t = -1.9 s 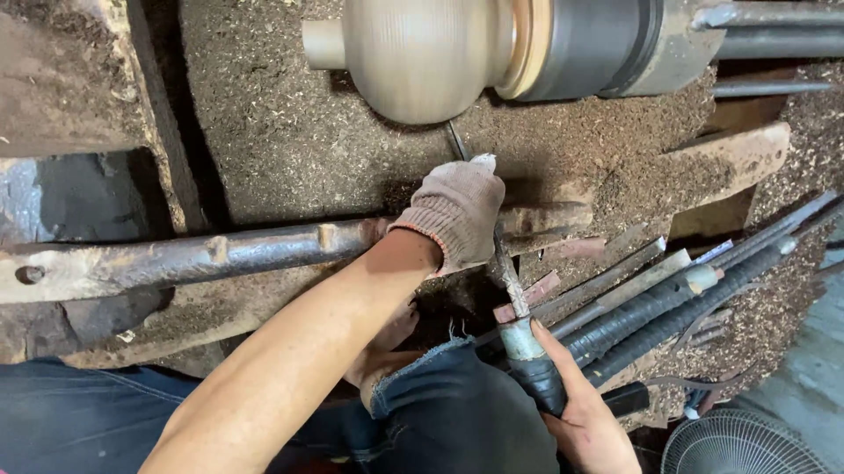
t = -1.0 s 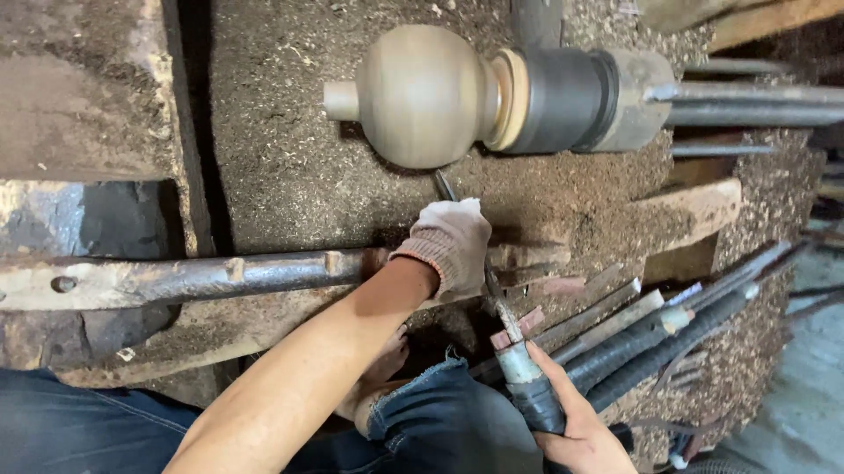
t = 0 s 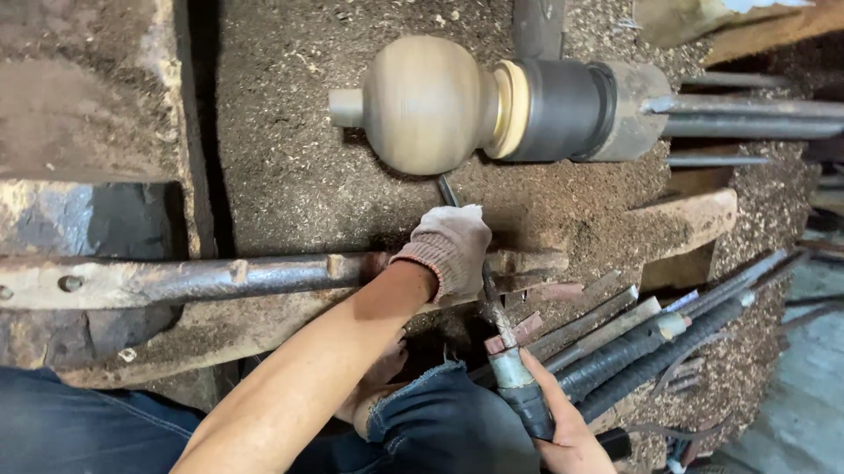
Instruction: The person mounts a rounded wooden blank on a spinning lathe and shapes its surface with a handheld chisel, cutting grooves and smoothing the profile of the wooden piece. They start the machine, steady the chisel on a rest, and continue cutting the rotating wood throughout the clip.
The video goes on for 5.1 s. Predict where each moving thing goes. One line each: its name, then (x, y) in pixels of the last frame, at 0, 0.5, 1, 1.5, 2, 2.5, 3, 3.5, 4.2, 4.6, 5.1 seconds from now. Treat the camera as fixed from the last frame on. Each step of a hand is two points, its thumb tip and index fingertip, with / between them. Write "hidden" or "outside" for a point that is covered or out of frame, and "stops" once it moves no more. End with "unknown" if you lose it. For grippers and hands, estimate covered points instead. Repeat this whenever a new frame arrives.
long chisel with black-wrapped handle and silver collar: (525, 403) (513, 403) (607, 394) (591, 404) (552, 406) (570, 403) (604, 378) (585, 397) (540, 399) stops
left hand: (468, 268)/(465, 255) (472, 271)/(487, 237) (489, 249)/(493, 231) (491, 245)/(494, 238) (492, 241)/(495, 237) (493, 242)/(495, 238) (481, 243)/(479, 233) (484, 244)/(484, 234) (485, 239)/(489, 233) stops
right hand: (528, 435)/(520, 354) (497, 415)/(510, 357) (618, 459)/(586, 354) (581, 454)/(565, 357) (542, 456)/(539, 358) (567, 453)/(557, 356) (620, 444)/(586, 346) (592, 456)/(568, 353) (531, 442)/(533, 350) (518, 443)/(527, 352) (531, 447)/(533, 349)

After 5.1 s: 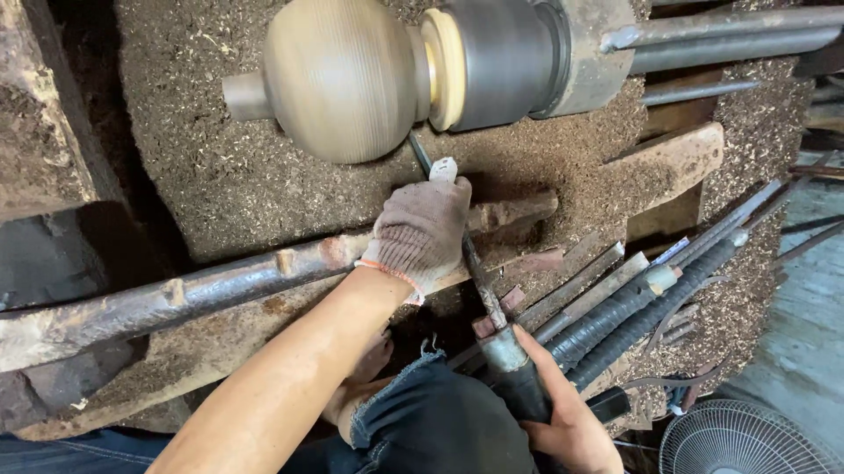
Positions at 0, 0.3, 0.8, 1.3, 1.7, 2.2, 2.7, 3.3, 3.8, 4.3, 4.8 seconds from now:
long chisel with black-wrapped handle and silver collar: (517, 384) (519, 384) (515, 384) (508, 386) (504, 388) outside outside (642, 361) stops
long chisel with worn black tape showing wood: hidden hidden hidden hidden hidden hidden (572, 364) (572, 364) (572, 364) (572, 364) (534, 380)
left hand: (447, 218)/(452, 206) (447, 222)/(451, 206) (444, 220)/(452, 207) (450, 221)/(456, 205) (455, 223)/(462, 206) (448, 82)/(417, 18) unknown
right hand: (519, 432)/(513, 327) (531, 435)/(513, 325) (529, 437)/(510, 330) (515, 436)/(507, 333) (503, 437)/(504, 334) outside/(509, 423) outside (646, 355)/(691, 341) (510, 403)/(539, 367) (452, 393)/(491, 370) (477, 390)/(528, 389)

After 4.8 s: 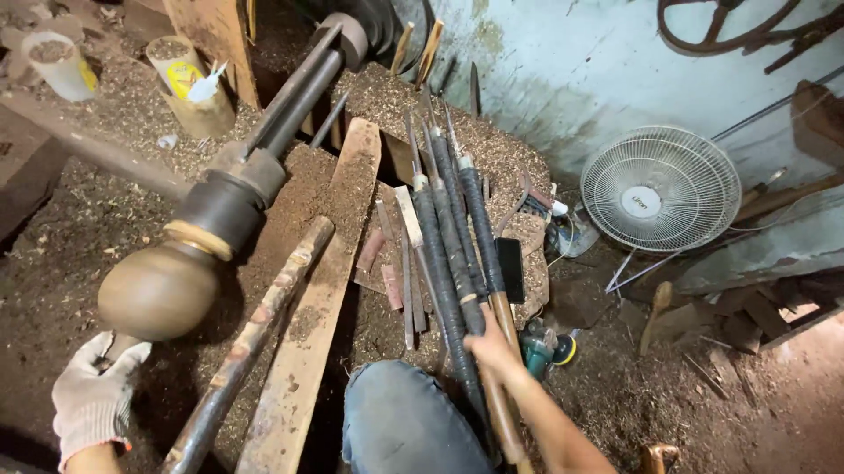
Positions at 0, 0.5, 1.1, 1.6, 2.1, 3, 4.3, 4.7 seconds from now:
long chisel with worn black tape showing wood: (464, 287) (595, 233) (437, 328) (454, 332) (335, 292) (372, 302) (360, 305) (482, 314)
left hand: (145, 351)/(110, 340) (181, 281)/(116, 252) (255, 286)/(233, 252) (283, 271)/(279, 276) (291, 292)/(272, 286) (291, 294)/(271, 289) (290, 296)/(275, 292) (288, 292)/(278, 268)
right hand: (464, 335)/(488, 297) (589, 253)/(555, 252) (506, 343)/(494, 346) (526, 332)/(514, 333) unknown

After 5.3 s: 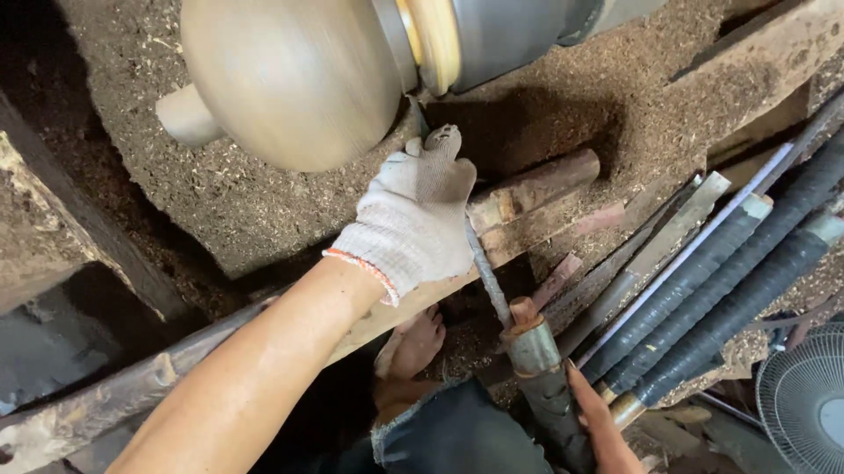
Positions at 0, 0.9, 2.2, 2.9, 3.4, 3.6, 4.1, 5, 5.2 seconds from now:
long chisel with worn black tape showing wood: (551, 400) (553, 390) (554, 389) (555, 391) (555, 392) (555, 391) (609, 373) (604, 331) (597, 336)
left hand: (444, 237)/(449, 192) (451, 230)/(441, 197) (454, 225)/(443, 190) (455, 215)/(446, 191) (457, 223)/(445, 190) (472, 226)/(444, 185) (485, 239)/(471, 169) (453, 237)/(446, 202) (455, 232)/(449, 194)
right hand: (563, 359)/(539, 363) (569, 351)/(556, 344) (565, 430)/(570, 363) (575, 416)/(575, 363) (582, 415)/(582, 362) (584, 420)/(584, 365) (657, 367)/(627, 354) (657, 392)/(610, 323) (654, 398)/(602, 336)

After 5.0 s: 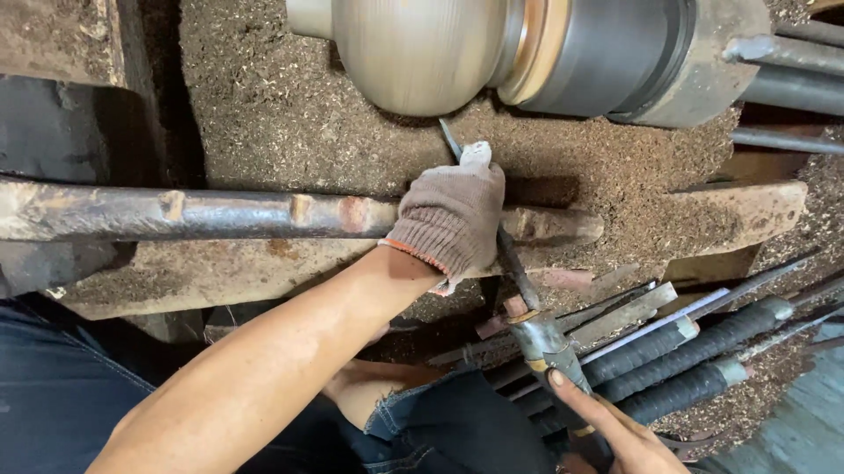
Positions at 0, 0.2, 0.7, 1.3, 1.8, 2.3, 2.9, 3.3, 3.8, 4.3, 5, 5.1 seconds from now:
long chisel with worn black tape showing wood: (561, 375) (554, 377) (532, 385) (540, 374) (571, 360) (541, 372) (546, 398) (596, 371) (591, 363) (575, 367) (568, 372) (567, 372)
left hand: (472, 233)/(479, 200) (476, 229)/(484, 194) (476, 232)/(489, 193) (472, 228)/(473, 213) (478, 228)/(466, 181) (464, 250)/(477, 197) (504, 200)/(500, 196) (500, 197)/(499, 191) (493, 209)/(495, 199) (501, 204)/(504, 196) stops
right hand: (572, 453)/(560, 374) (568, 457)/(550, 383) (543, 459)/(529, 388) (565, 448)/(548, 391) (594, 436)/(582, 372) (558, 442)/(539, 399) outside/(547, 416) (626, 465)/(601, 391) (618, 448)/(597, 388) (593, 453)/(579, 390) (579, 460)/(567, 388) (574, 455)/(567, 389)

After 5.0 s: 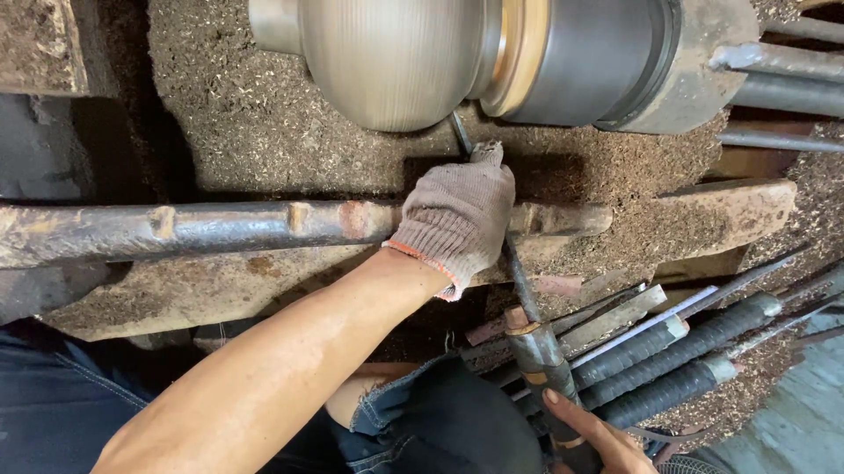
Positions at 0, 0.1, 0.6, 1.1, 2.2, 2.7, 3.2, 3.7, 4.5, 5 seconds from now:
long chisel with worn black tape showing wood: (550, 381) (548, 380) (544, 379) (539, 381) (499, 388) (501, 385) (497, 386) (495, 387) stops
left hand: (482, 201)/(485, 195) (479, 206)/(482, 200) (485, 202)/(488, 178) (485, 197)/(486, 173) (496, 230)/(487, 195) (517, 203)/(496, 174) (489, 232)/(488, 203) (489, 227)/(490, 203) (493, 228)/(493, 204) (481, 230)/(486, 209)
right hand: (562, 464)/(551, 392) (558, 459)/(551, 393) (554, 456)/(546, 391) (552, 451)/(545, 397) (496, 472)/(496, 409) (488, 471)/(494, 409) (480, 473)/(494, 408) outside/(488, 411) (490, 458)/(491, 401) (482, 464)/(492, 398)

